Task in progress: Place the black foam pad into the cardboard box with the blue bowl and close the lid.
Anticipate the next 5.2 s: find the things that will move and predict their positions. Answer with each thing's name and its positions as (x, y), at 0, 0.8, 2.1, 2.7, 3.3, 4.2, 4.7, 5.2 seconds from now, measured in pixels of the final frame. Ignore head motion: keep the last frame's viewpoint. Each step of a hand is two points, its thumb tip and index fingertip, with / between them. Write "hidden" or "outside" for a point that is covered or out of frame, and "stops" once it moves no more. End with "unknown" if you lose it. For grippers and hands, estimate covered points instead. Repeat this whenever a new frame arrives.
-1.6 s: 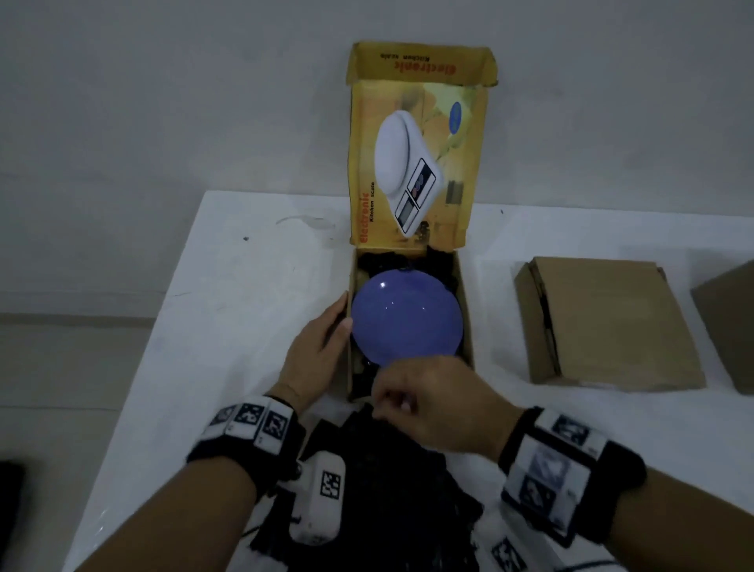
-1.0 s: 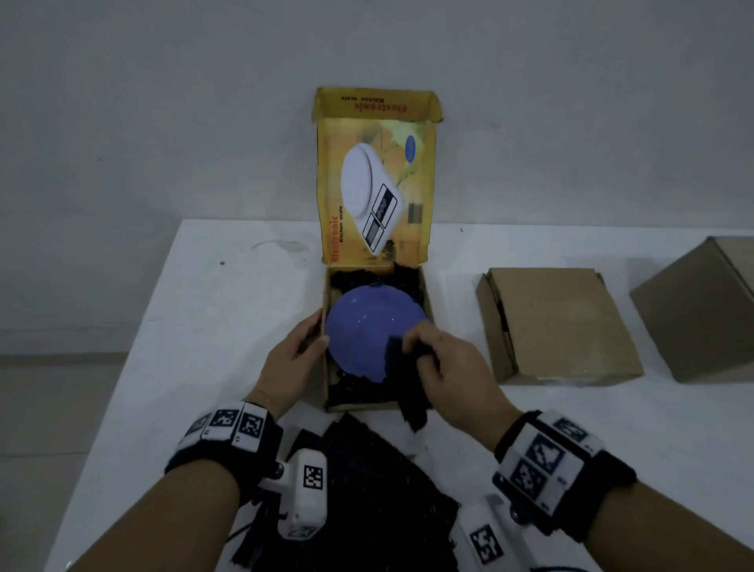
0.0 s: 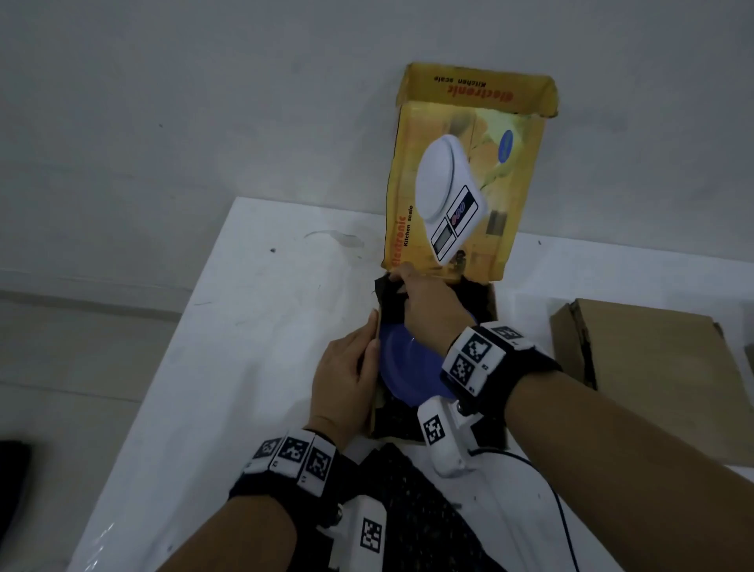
small black foam piece: (390, 295) (390, 292) (403, 303) stops
small black foam piece: hidden hidden (430, 555) (434, 410) (417, 401) (418, 408) (418, 403) (410, 391)
left hand: (374, 341)/(375, 310) (376, 340)/(378, 309) outside/(428, 525) (392, 372)/(423, 346) (393, 428)/(391, 431) (401, 383)/(392, 401) (402, 368)/(402, 355) (389, 364)/(388, 358)
right hand: (407, 303)/(391, 278) (394, 309)/(395, 312) (459, 426)/(471, 356) (470, 429)/(469, 360) (464, 429)/(472, 358) (469, 413)/(471, 361) (481, 417)/(475, 358) (473, 422)/(463, 305)

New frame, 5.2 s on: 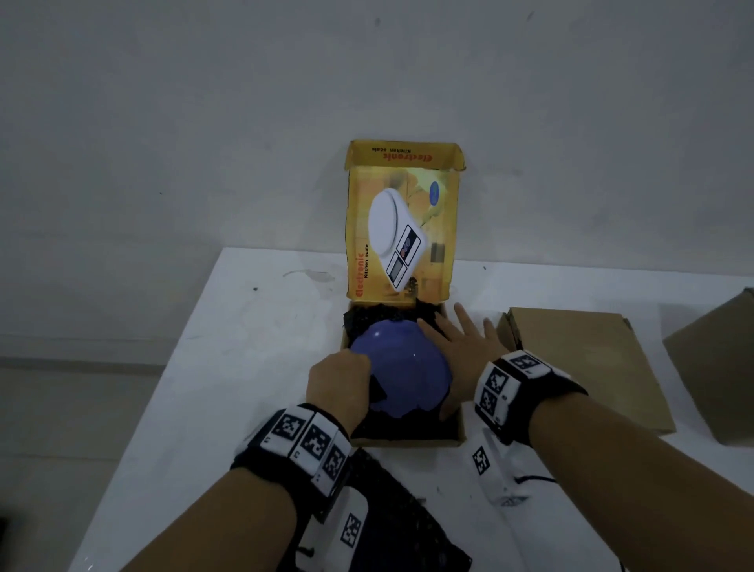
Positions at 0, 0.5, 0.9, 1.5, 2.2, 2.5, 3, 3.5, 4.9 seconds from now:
black foam pad: (395, 525) (395, 525) (362, 548) (413, 344) (382, 362) (392, 364) (392, 364) (392, 364) hidden
black foam pad: hidden hidden hidden (386, 530) (386, 530) (386, 530) (385, 526) (399, 356) (401, 366)
black foam pad: hidden hidden hidden hidden hidden hidden hidden (383, 526) (369, 551)
left hand: (356, 373)/(357, 370) (347, 369)/(354, 351) (348, 381)/(350, 342) (344, 372)/(348, 338) (345, 363)/(345, 326) (347, 372)/(347, 332) (345, 376)/(347, 334) (346, 375)/(346, 335) (339, 373)/(344, 337)
right hand: (434, 420)/(419, 320) (423, 394)/(427, 319) (364, 545)/(378, 494) (449, 323)/(455, 327) (374, 419)/(376, 353) (377, 412)/(391, 411) (399, 483)/(413, 481) (421, 331)/(440, 321) (378, 519)/(385, 499)

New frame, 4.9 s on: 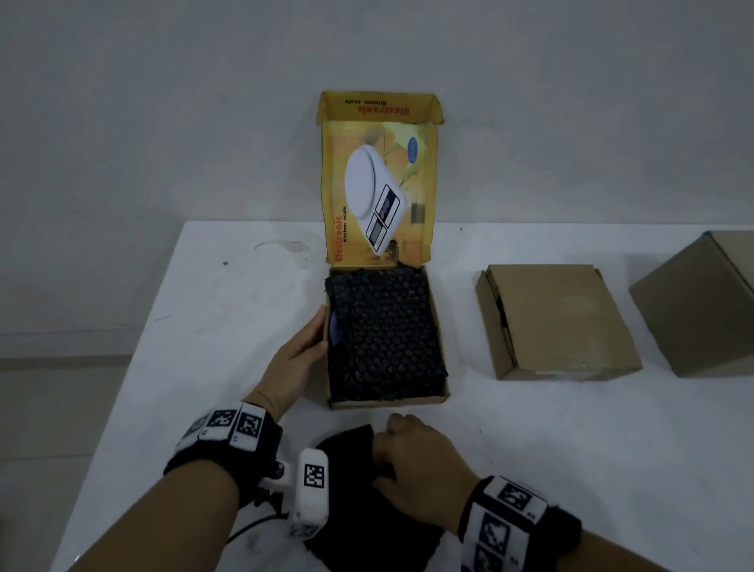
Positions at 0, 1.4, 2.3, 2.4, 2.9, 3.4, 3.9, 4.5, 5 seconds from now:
cardboard box with yellow printed inner lid: (378, 257) (378, 257) (378, 257) (378, 257) (378, 257) (378, 257) (380, 260) (385, 297) (387, 336)
black foam pad: (365, 507) (371, 337) (385, 332) (385, 332) (382, 334) (378, 334) (383, 340) (383, 340) hidden
left hand: (323, 342)/(324, 306) (332, 348)/(325, 308) (334, 341)/(328, 302) (337, 339)/(329, 304) (349, 348)/(326, 306) (334, 356)/(326, 305) (329, 353)/(329, 308) (328, 270)/(333, 267) (341, 292)/(341, 269)
right hand: (372, 477)/(377, 457) (354, 341)/(362, 290) (429, 302)/(422, 244) (430, 314)/(422, 263) (390, 325)/(405, 268) (365, 343)/(378, 277) (426, 227)/(425, 227) (434, 278)/(422, 277) (447, 297)/(426, 281)

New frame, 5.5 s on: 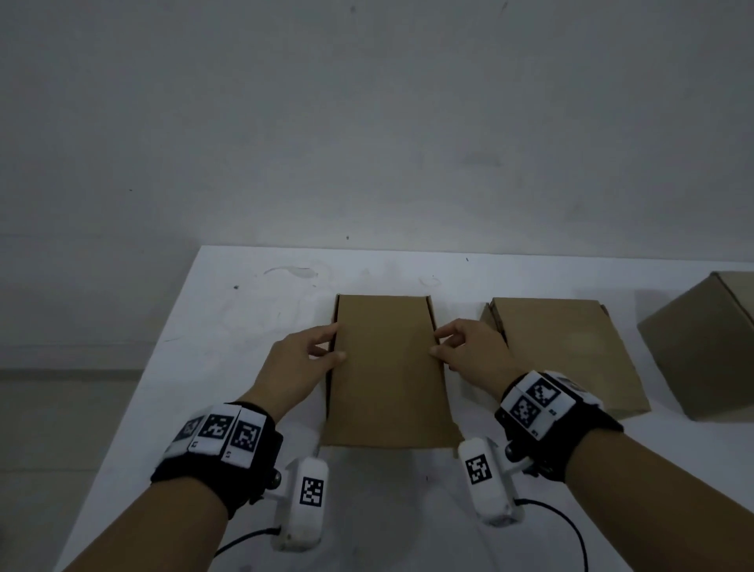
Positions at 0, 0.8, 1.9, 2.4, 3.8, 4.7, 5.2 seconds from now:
left hand: (344, 350)/(339, 318) (381, 398)/(344, 336) (377, 398)/(342, 337) (376, 401)/(344, 338) (330, 439)/(325, 433) (338, 444)/(331, 371) (345, 414)/(340, 349)
right hand: (431, 346)/(435, 337) (454, 433)/(451, 432) (440, 454)/(457, 441) (434, 444)/(441, 385) (391, 443)/(384, 376) (393, 448)/(385, 374) (402, 453)/(439, 353)

